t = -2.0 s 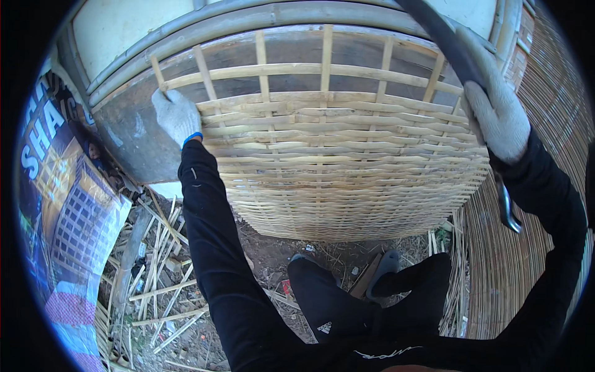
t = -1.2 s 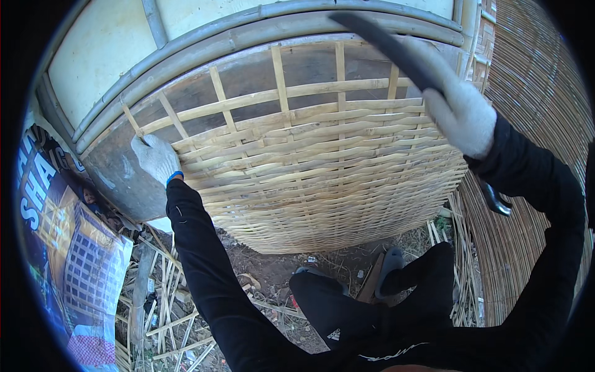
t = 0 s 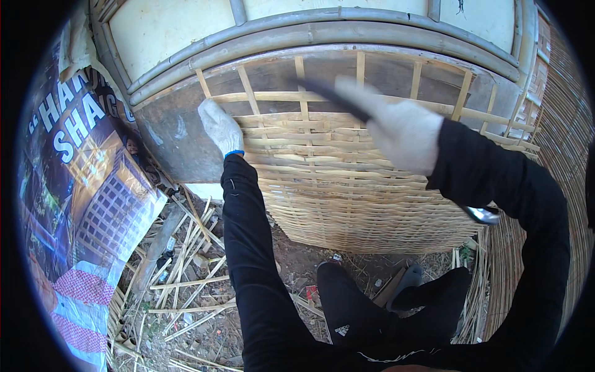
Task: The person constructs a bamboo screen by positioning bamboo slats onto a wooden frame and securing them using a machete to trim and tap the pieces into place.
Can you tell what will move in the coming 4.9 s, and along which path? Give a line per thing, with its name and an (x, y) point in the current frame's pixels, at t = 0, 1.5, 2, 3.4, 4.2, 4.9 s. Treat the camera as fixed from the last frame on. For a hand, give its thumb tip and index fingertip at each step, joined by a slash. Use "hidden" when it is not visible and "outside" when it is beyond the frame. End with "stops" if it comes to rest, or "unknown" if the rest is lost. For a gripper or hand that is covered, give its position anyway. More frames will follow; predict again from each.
machete with long dark blade: (363, 113) (368, 104) (398, 99) (472, 136) (500, 137) (532, 133)
long thin bamboo slat: (311, 97) (325, 106) (326, 108) (384, 106) stops
left hand: (214, 101)/(213, 99) (220, 107)/(217, 119) (216, 110)/(219, 119) (235, 97)/(235, 103) (236, 92)/(238, 99) (237, 92)/(237, 97)
right hand: (380, 118)/(352, 75) (381, 121)/(356, 76) (413, 118)/(390, 70) (488, 150)/(473, 113) (511, 150)/(498, 112) (533, 148)/(532, 113)

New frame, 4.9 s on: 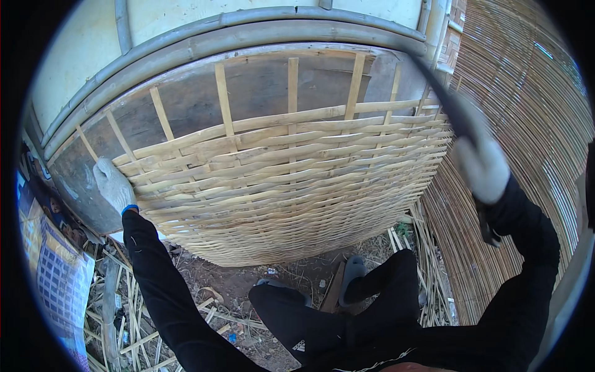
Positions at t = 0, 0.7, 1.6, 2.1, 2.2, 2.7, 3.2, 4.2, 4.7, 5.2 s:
machete with long dark blade: (462, 124) (484, 117) (489, 116) (494, 118) (488, 134) (512, 105) (511, 110) (489, 114) (485, 111) (453, 143)
long thin bamboo slat: (274, 120) (282, 118) (282, 117) (278, 118) (277, 115) (278, 115) (283, 115) (285, 109) (290, 108) (284, 111)
left hand: (99, 161)/(105, 163) (102, 157)/(106, 159) (104, 150)/(106, 152) (102, 152)/(104, 154) (99, 153)/(101, 154) (103, 153)/(103, 155) (112, 143)/(110, 146) (108, 153)/(101, 150) stops
right hand: (466, 142)/(460, 97) (482, 133)/(480, 95) (485, 125)/(485, 96) (490, 130)/(493, 100) (487, 139)/(489, 108) (505, 112)/(510, 85) (507, 117)/(511, 96) (485, 124)/(483, 98) (484, 129)/(480, 102) (462, 148)/(450, 119)

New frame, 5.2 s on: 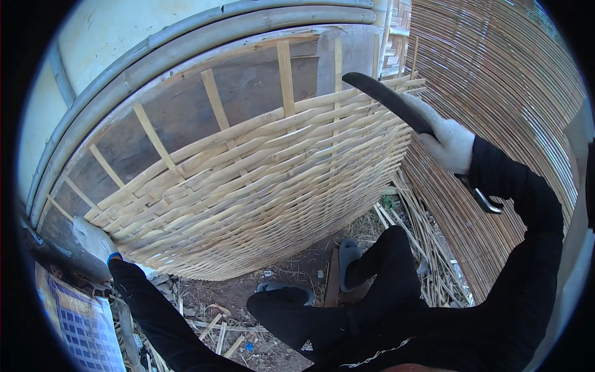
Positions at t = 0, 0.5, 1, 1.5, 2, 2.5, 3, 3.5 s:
machete with long dark blade: (418, 124) (402, 138) (372, 132) (325, 166) (318, 145) (287, 101) (214, 212) (176, 268)
long thin bamboo slat: (214, 139) (214, 146) (203, 150) (193, 164) (186, 173) (164, 200) (154, 212) (148, 258)
left hand: (80, 219)/(79, 217) (82, 223)/(83, 220) (81, 227)/(80, 228) (77, 230)/(85, 227) (77, 238)/(85, 235) (78, 241)/(87, 240) (79, 247)/(87, 245) (86, 255)/(92, 251)
right hand: (430, 129)/(410, 96) (419, 133)/(395, 88) (391, 142)/(364, 104) (355, 172)/(308, 129) (342, 180)/(306, 128) (288, 143)/(273, 53) (245, 212)/(190, 169) (186, 274)/(143, 233)

